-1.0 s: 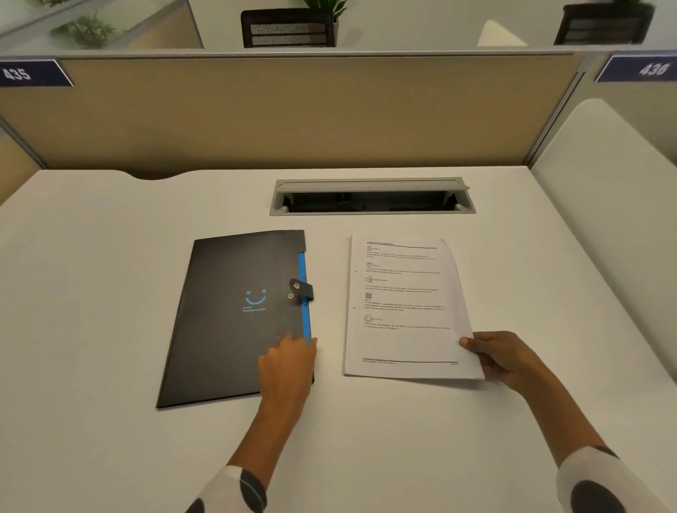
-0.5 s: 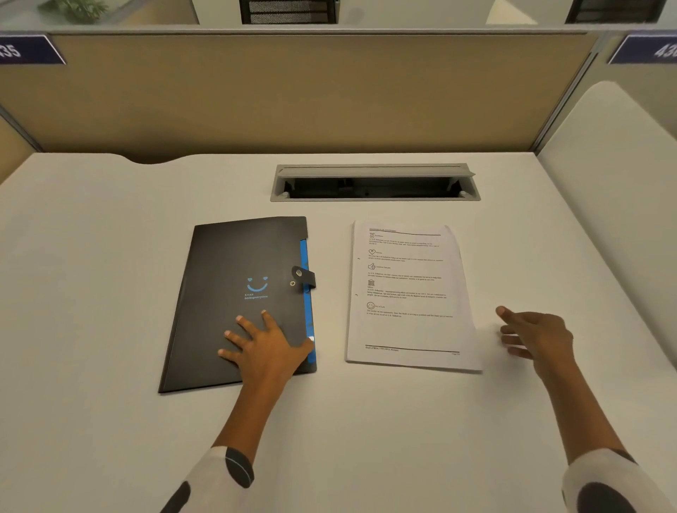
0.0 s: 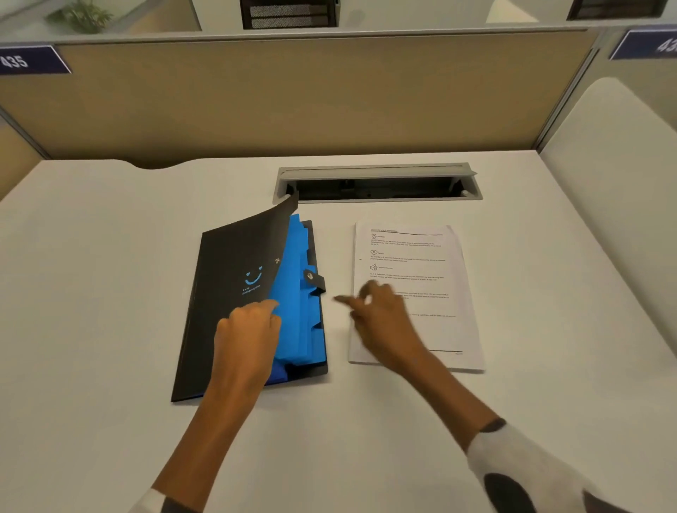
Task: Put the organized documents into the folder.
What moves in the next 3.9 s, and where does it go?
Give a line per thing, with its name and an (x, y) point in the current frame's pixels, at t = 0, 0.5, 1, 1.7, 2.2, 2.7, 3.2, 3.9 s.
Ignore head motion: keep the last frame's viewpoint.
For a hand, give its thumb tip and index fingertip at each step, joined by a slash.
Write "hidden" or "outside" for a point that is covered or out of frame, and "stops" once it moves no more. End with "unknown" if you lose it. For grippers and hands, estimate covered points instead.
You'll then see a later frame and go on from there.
black expanding folder with blue dividers: (252, 301) (268, 291) (276, 305) (276, 305) (278, 300) (282, 288) (282, 297) (296, 293)
stack of printed white documents: (414, 293) (414, 293) (414, 293) (415, 292) (424, 274) (463, 193) (390, 203) (366, 272)
left hand: (267, 304)/(271, 297) (239, 304)/(252, 289) (330, 339)/(370, 302) (339, 347)/(371, 319) (319, 329)/(325, 290) (257, 313)/(270, 282) (280, 325)/(289, 294) (317, 308)/(312, 272)
right hand: (357, 316)/(341, 293) (336, 327)/(322, 299) (441, 318)/(494, 316) (459, 301)/(469, 314) (477, 310)/(473, 307) (493, 247)/(491, 239) (435, 242)/(434, 235) (399, 292)/(390, 289)

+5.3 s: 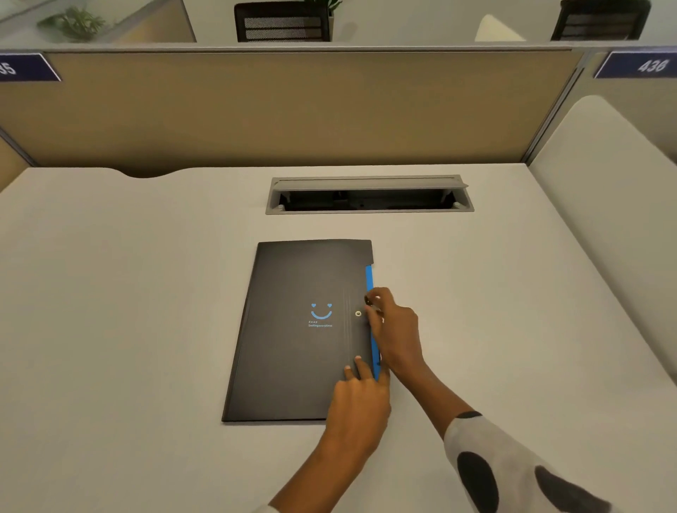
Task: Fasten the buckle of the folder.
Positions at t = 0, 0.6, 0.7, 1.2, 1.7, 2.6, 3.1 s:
black expanding folder with blue dividers: (307, 328) (313, 320) (314, 319) (310, 320) (231, 269) (208, 221) (207, 217)
left hand: (384, 434)/(377, 385) (342, 407)/(325, 364) (343, 407)/(329, 360) (329, 416)/(319, 373) (242, 359)/(227, 355) (182, 271)/(177, 256) (201, 261)/(191, 247)
right hand: (369, 304)/(368, 298) (370, 340)/(364, 313) (373, 350)/(364, 318) (376, 357)/(383, 325) (276, 338)/(273, 310) (263, 303)/(248, 270) (285, 226)/(292, 214)

